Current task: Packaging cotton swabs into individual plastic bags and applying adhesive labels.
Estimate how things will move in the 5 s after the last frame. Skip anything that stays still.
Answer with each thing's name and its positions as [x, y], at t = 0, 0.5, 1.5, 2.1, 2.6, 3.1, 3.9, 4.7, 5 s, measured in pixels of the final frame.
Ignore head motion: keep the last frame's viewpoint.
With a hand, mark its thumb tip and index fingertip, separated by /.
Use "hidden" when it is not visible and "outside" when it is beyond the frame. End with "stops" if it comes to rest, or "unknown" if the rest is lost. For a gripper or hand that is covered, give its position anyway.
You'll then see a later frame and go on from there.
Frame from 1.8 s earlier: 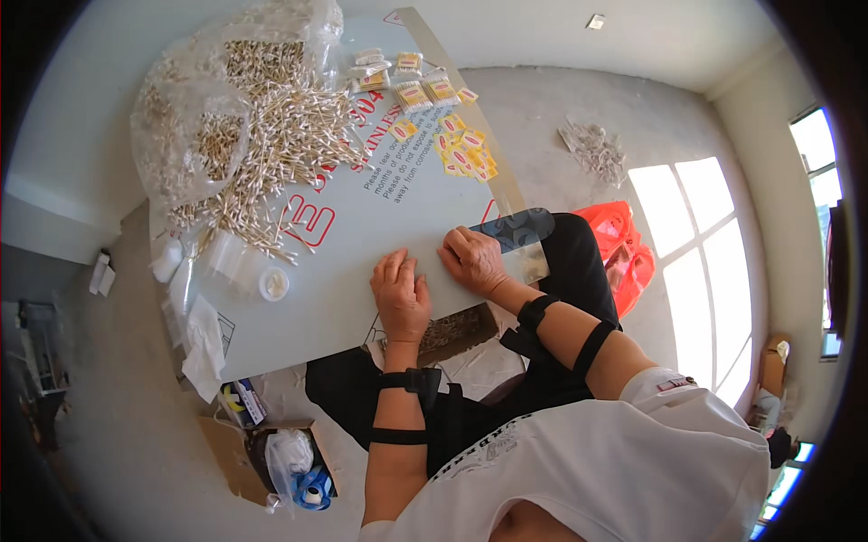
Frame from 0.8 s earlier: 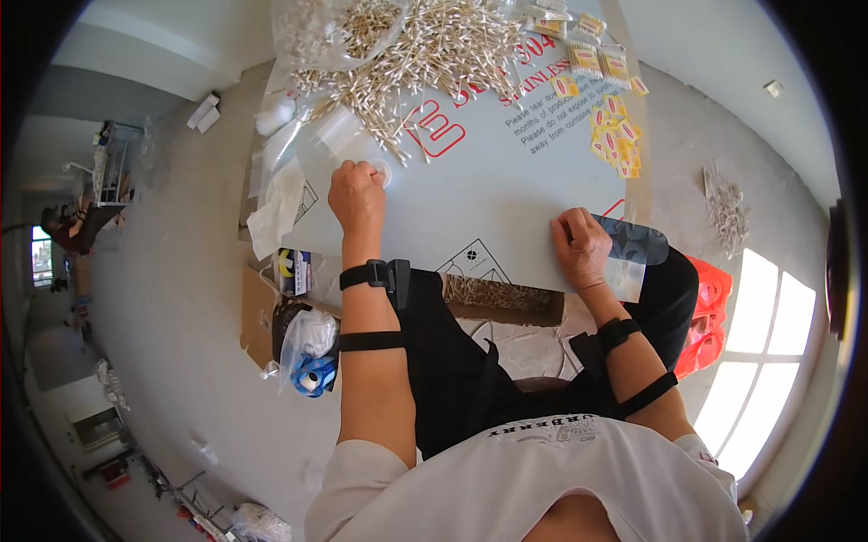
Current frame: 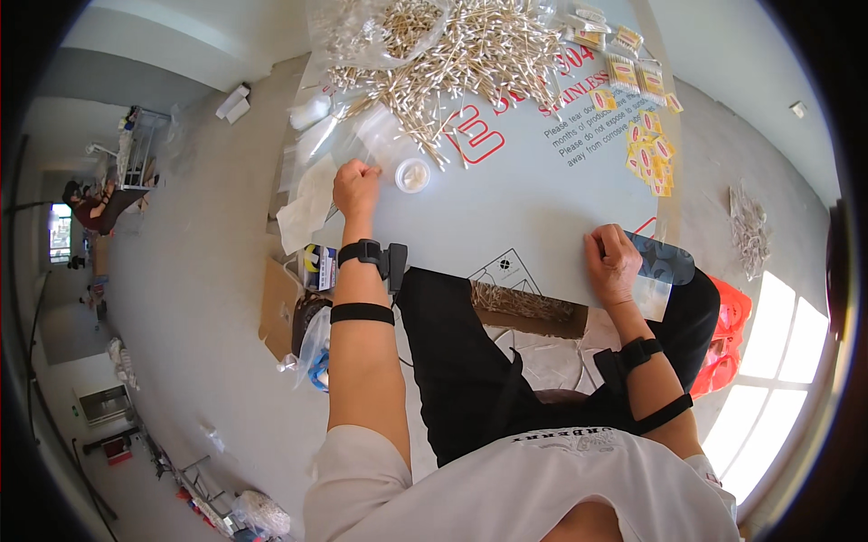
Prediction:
small clear plastic bag: [369, 154] [391, 182] [627, 327] [654, 333] [678, 301] [694, 313] [707, 265] stops
left hand: [377, 168]/[366, 171] [392, 195]/[381, 195] [607, 308]/[594, 311] [641, 321]/[629, 321] [661, 294]/[659, 294] [668, 300]/[673, 296] [677, 240]/[682, 240] stops
right hand: [592, 238]/[599, 243] [582, 243]/[595, 221] [635, 293]/[640, 285] [648, 308]/[648, 324] [664, 314]/[668, 325] [667, 318]/[663, 319] [674, 263]/[668, 265] [678, 266]/[673, 267] [679, 268]/[674, 269]

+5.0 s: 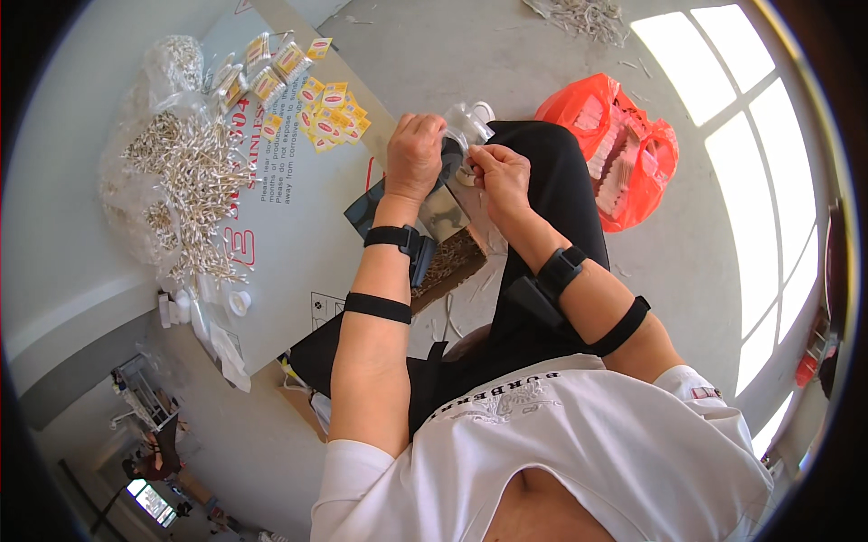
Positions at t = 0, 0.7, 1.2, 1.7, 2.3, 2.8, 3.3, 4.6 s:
small clear plastic bag: [465, 127] [459, 141] [453, 156] [443, 156] stops
dark blue patterned card: [373, 201] [367, 204] [410, 190] [372, 207] [388, 193] stops
small bunch of cotton swabs: hidden hidden hidden hidden [265, 161] [263, 160] [259, 174] [283, 198]
left hand: [438, 131]/[441, 127] [436, 138]/[438, 132] [424, 152]/[419, 152] [288, 194]/[272, 187] [268, 170]/[262, 174] [269, 166]/[263, 169] [267, 184]/[259, 190] [310, 219]/[268, 210]
right hand: [469, 145]/[466, 152] [464, 153]/[465, 160] [445, 182]/[451, 185] [378, 197]/[384, 189] [275, 162]/[277, 157] [280, 143]/[285, 142] [292, 153]/[296, 150] [306, 193]/[289, 188]

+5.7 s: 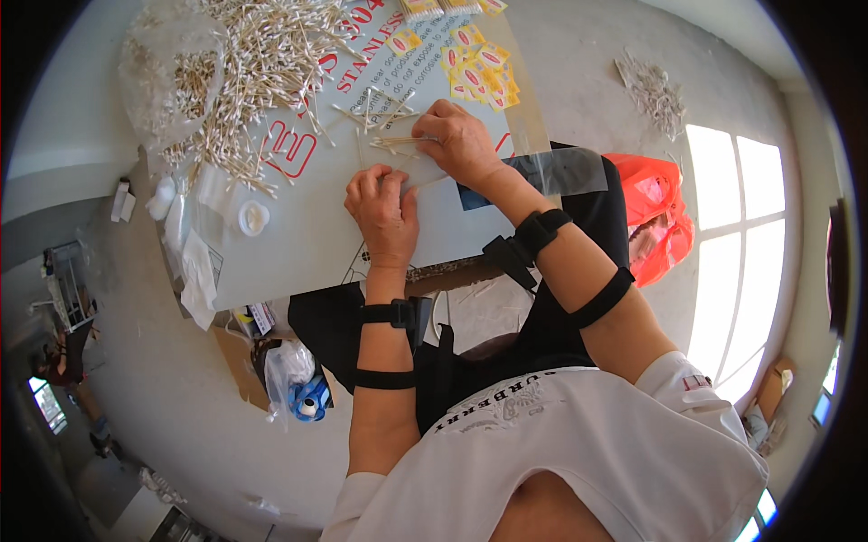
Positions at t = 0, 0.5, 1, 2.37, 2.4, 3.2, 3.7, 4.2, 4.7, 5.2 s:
small bunch of cotton swabs: [400, 142] [411, 161] [413, 168] [425, 193] [425, 195] [426, 198] [425, 197] [426, 190] [420, 189] [415, 188]
left hand: [417, 193]/[401, 170] [419, 183]/[396, 158] [425, 192]/[403, 173] [431, 212]/[414, 183] [430, 212]/[414, 183] [430, 207]/[411, 179] [412, 192]/[386, 170] [395, 164]/[394, 158] [369, 170]/[361, 165] [370, 157]/[366, 152]
right hand: [422, 146]/[421, 137] [425, 146]/[425, 141] [428, 152]/[427, 144] [436, 177]/[435, 169] [438, 178]/[435, 171] [403, 128]/[407, 131] [423, 158]/[423, 152] [416, 131]/[419, 121] [424, 85]/[432, 73] [428, 141]/[431, 141]

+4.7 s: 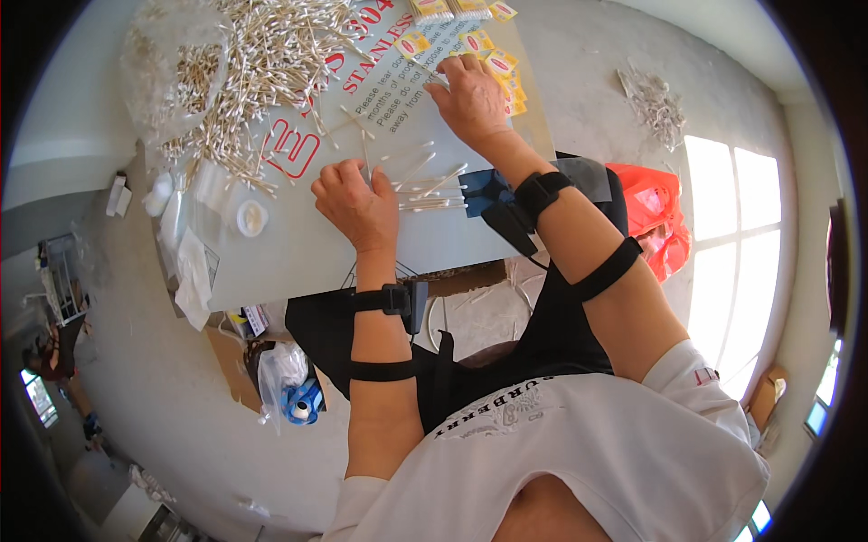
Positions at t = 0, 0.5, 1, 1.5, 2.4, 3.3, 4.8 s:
small bunch of cotton swabs: [425, 194] [420, 192] [442, 185] [445, 183] [445, 193] [418, 194] [440, 197]
left hand: [374, 172]/[366, 167] [374, 159]/[371, 154] [452, 212]/[428, 161] [452, 198]/[424, 153] [426, 178]/[426, 168] [410, 180]/[412, 171] [447, 212]/[418, 168]
right hand: [432, 89]/[441, 77] [434, 145]/[438, 145] [472, 172]/[464, 154] [476, 185]/[469, 159] [467, 207]/[474, 201] [426, 262]/[431, 261] [469, 228]/[472, 216]

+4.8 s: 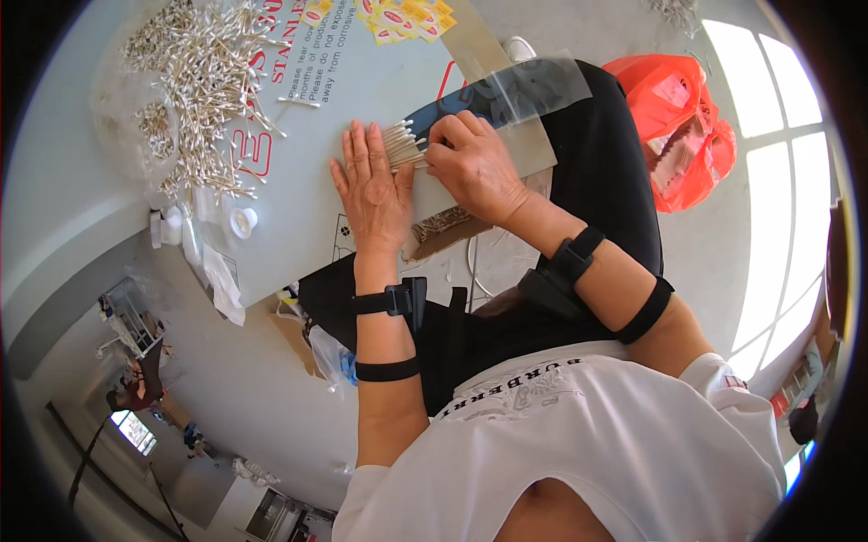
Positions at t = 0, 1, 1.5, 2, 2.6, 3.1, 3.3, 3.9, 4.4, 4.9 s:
small bunch of cotton swabs: [399, 146] [405, 144] [398, 152] [399, 150] [402, 152] [405, 148] [401, 146] [409, 139] [426, 136] [424, 137]
single cotton swab: hidden hidden [367, 144] [393, 214] hidden hidden hidden hidden hidden hidden
single cotton swab: [298, 102] [298, 102] [298, 102] [298, 102] [305, 101] [317, 109] stops
left hand: [413, 160]/[369, 125] [391, 136]/[389, 133] [378, 139]/[368, 141] [395, 221]/[387, 222] [319, 115]/[315, 104] [382, 102]/[379, 105] [374, 136]/[369, 121] [362, 134]/[357, 109] [454, 166]/[402, 120] unknown
right hand: [441, 170]/[436, 157] [433, 154]/[429, 144] [432, 157]/[429, 149] [435, 153]/[430, 143] [441, 161]/[436, 148] [440, 154]/[433, 146] [439, 140]/[429, 121] [430, 100]/[418, 80] [456, 107]/[447, 94] [460, 146]/[457, 137]

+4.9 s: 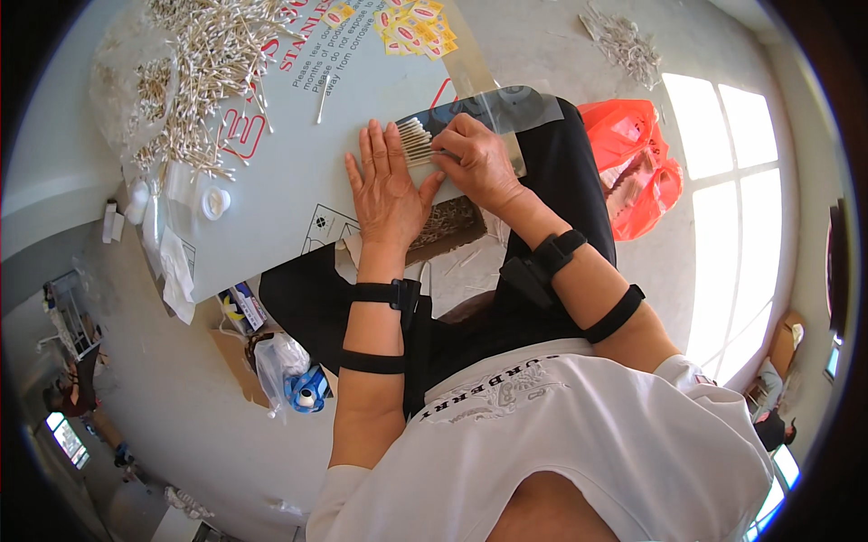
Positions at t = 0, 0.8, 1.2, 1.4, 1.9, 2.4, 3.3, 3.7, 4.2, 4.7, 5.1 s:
small clear plastic bag: [526, 108] [526, 108] [526, 108] [526, 108] [526, 108] [526, 108] [526, 108] [526, 107] [502, 112] [496, 112] [510, 111]
dark blue patterned card: [479, 114] [479, 114] [479, 114] [479, 114] [479, 114] [480, 111] [475, 116] [473, 114] [464, 119] stops
small bunch of cotton swabs: [410, 144] [410, 144] [410, 144] [410, 144] [411, 144] [411, 139] [412, 139] [441, 125] [454, 121] [470, 119] [489, 115]
right hand: [441, 156]/[440, 147] [438, 152]/[437, 142] [437, 147]/[433, 134] [436, 146]/[434, 133] [430, 143]/[428, 130] [436, 153]/[423, 120] [436, 123]/[438, 104] [482, 126]/[487, 121] [484, 117]/[493, 116] [484, 116]/[493, 116] [516, 88]/[525, 85]

